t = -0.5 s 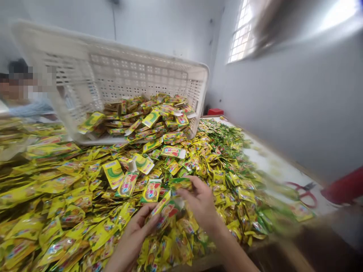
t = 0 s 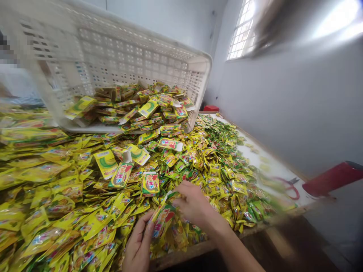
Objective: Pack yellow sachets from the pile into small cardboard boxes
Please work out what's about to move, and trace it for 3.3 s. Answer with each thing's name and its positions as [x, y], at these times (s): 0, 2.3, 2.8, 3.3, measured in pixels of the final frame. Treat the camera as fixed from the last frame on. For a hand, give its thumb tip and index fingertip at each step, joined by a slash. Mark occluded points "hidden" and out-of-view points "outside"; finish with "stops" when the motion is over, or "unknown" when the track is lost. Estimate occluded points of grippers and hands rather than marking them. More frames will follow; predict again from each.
small yellow cardboard box: [162, 218] [164, 232] hidden hidden
left hand: [155, 221]/[156, 211] [159, 244]/[164, 229] unknown
right hand: [176, 201]/[174, 200] [167, 234]/[163, 228] [196, 182]/[199, 173] [205, 180]/[205, 174]

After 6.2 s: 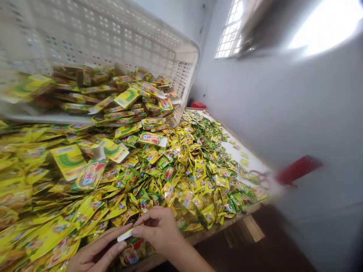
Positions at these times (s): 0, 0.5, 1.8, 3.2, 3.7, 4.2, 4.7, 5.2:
small yellow cardboard box: [91, 175] [91, 175] [91, 175] [91, 175] [91, 175] [91, 175] [121, 187] [143, 231]
green sachet: hidden hidden hidden hidden [184, 171] [169, 194] [167, 182] [148, 219]
left hand: [123, 247]/[127, 229] [127, 241]/[130, 228] [131, 243]/[136, 227] [131, 253]/[136, 229] unknown
right hand: [131, 233]/[133, 227] [133, 243]/[136, 230] [141, 229]/[138, 233] [154, 229]/[144, 230] [175, 177]/[184, 176] [164, 199]/[173, 193] [168, 186]/[169, 180] [152, 224]/[146, 224]

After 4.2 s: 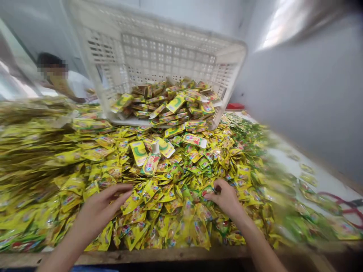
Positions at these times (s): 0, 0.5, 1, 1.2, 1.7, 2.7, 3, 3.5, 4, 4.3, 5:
small yellow cardboard box: [151, 164] [173, 175] [191, 218] [188, 223] [184, 230] [184, 226] [185, 225] [183, 229] [184, 230] [183, 227] [188, 228]
green sachet: [211, 191] [214, 177] [198, 208] [188, 208] hidden hidden hidden hidden hidden hidden hidden
left hand: [138, 190]/[137, 186] [175, 183]/[172, 163] [200, 219]/[195, 205] [192, 223]/[189, 208] [180, 223]/[185, 214] [180, 220]/[182, 211] [180, 222]/[183, 212] [177, 223]/[181, 213] [179, 224]/[184, 215] [180, 230]/[183, 213] [185, 231]/[186, 213]
right hand: [206, 194]/[215, 191] [216, 182]/[216, 177] [201, 213]/[196, 211] [188, 212]/[187, 212] [190, 221]/[190, 217] [184, 211]/[184, 211] [184, 212]/[185, 211] [186, 223]/[184, 216] [186, 225]/[187, 222] [191, 224]/[187, 223] [196, 217]/[192, 222]

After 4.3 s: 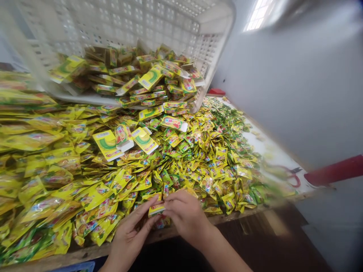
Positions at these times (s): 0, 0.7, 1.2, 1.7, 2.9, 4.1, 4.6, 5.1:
small yellow cardboard box: [159, 215] [164, 214] [160, 217] [160, 215] [159, 219] [161, 220] [132, 228] hidden
left hand: [155, 218]/[159, 201] [161, 218]/[162, 200] [161, 215]/[164, 205] [162, 217]/[160, 199] [153, 215]/[155, 205] [154, 221]/[159, 214] [127, 228]/[125, 214] [124, 230]/[128, 219]
right hand: [166, 211]/[162, 211] [173, 203]/[168, 209] [166, 208]/[161, 212] [170, 199]/[169, 201] [168, 209]/[165, 210] [166, 218]/[163, 213] [169, 193]/[169, 192] [186, 184]/[188, 178]

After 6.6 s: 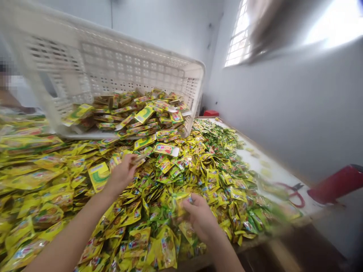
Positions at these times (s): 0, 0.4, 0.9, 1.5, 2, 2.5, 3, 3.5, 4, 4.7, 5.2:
small yellow cardboard box: [138, 160] [159, 248] [153, 256] [148, 252] [145, 250] [146, 250] [150, 248] [149, 259] [146, 251] [141, 255] hidden
yellow sachet: [183, 202] [164, 212] [157, 227] [150, 228] hidden hidden hidden hidden hidden hidden hidden
left hand: [138, 165]/[140, 157] [162, 242]/[166, 225] [161, 250]/[164, 232] [156, 240]/[158, 225] [148, 232]/[151, 225] [152, 250]/[153, 228] [156, 255]/[158, 232] [151, 254]/[157, 241] [142, 241]/[144, 232] [141, 262]/[145, 253] unknown
right hand: [183, 200]/[182, 199] [169, 215]/[164, 211] [166, 235]/[161, 239] [155, 228]/[155, 228] [150, 231]/[146, 227] [155, 246]/[152, 242] [150, 259]/[151, 255] [160, 252]/[165, 245] [148, 236]/[148, 232] [150, 254]/[145, 248] [182, 238]/[177, 240]

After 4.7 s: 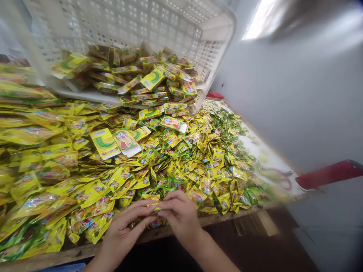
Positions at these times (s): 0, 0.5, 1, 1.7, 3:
small yellow cardboard box: [126, 142] [126, 142] [126, 142] [129, 135] [169, 207]
yellow sachet: hidden hidden hidden [185, 186] [170, 188]
right hand: [161, 214]/[156, 209] [190, 204]/[185, 205] [178, 214]/[173, 214] [186, 187]/[189, 185] [179, 187]/[174, 190]

